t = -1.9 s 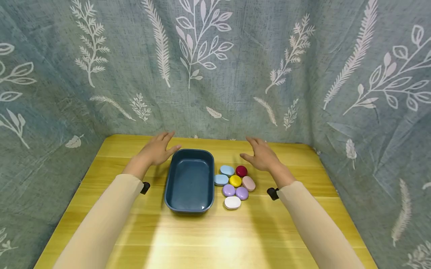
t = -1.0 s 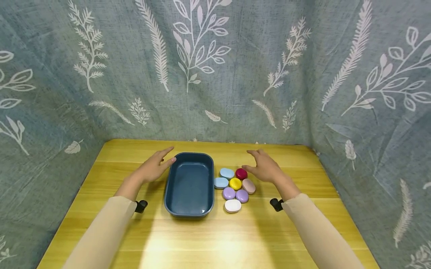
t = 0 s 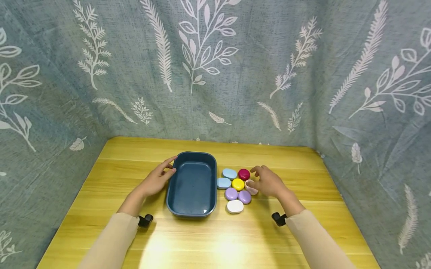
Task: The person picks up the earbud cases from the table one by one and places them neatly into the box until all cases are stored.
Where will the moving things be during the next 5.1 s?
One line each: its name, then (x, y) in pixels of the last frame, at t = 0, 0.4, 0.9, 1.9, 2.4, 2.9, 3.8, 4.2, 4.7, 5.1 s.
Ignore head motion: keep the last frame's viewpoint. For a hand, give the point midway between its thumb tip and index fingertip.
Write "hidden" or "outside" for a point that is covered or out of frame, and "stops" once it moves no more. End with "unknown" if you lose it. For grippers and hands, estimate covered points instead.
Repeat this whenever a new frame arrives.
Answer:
pink earbud case: (251, 187) (251, 187) (252, 187) (252, 187) (254, 186) (253, 184) (244, 183) (236, 183) (230, 182) (225, 182)
right hand: (252, 176) (253, 178) (253, 182) (253, 184) (256, 182) (255, 182) (245, 181) (238, 180) (232, 180) (228, 179)

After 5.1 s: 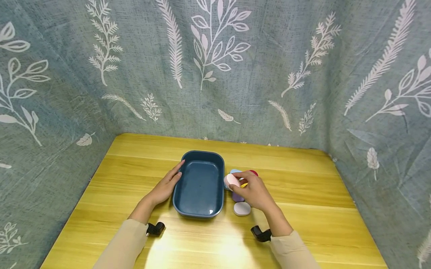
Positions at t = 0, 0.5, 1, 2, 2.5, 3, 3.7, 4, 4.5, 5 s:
pink earbud case: (232, 182) (227, 183) (221, 183) (214, 187) (210, 190) (208, 193) (207, 196) (207, 198) (207, 201) (206, 203)
right hand: (235, 179) (230, 180) (225, 180) (216, 185) (213, 188) (210, 191) (209, 195) (209, 197) (208, 199) (208, 200)

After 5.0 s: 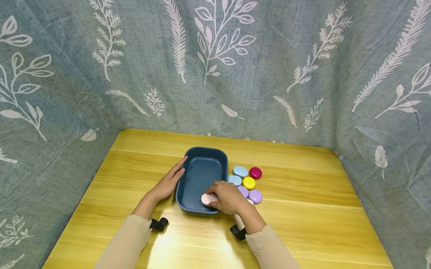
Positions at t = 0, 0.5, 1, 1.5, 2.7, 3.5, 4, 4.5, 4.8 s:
right hand: (212, 197) (212, 198) (211, 197) (212, 195) (219, 188) (228, 185) (232, 185) (236, 188) (237, 191)

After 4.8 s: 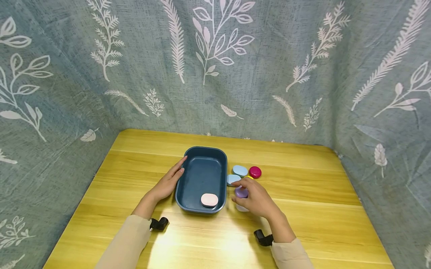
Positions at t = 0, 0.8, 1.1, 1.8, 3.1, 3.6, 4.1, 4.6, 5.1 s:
white earbud case: (244, 205) (244, 205) (244, 205) (245, 204) (244, 205) (242, 202) (241, 196) (240, 192) (238, 188)
right hand: (237, 191) (242, 198) (245, 201) (245, 203) (243, 204) (242, 200) (241, 194) (240, 190) (239, 187)

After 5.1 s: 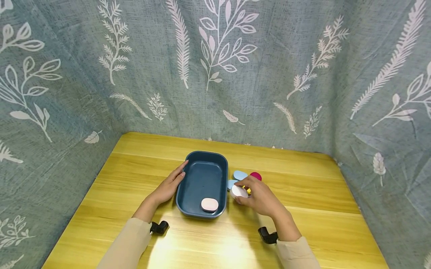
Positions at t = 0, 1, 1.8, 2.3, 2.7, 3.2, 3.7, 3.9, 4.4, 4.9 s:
white earbud case: (239, 192) (232, 186) (225, 184) (221, 183) (218, 183) (215, 184) (213, 185) stops
right hand: (240, 191) (234, 185) (227, 181) (223, 181) (220, 181) (217, 181) (214, 183) stops

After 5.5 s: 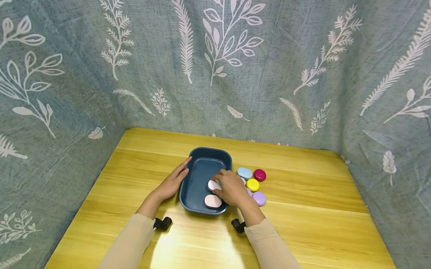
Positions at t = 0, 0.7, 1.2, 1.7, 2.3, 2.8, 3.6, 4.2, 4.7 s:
right hand: (217, 183) (217, 184) (217, 185) (216, 185) (216, 186) (218, 183) (222, 180) (228, 179) (234, 179)

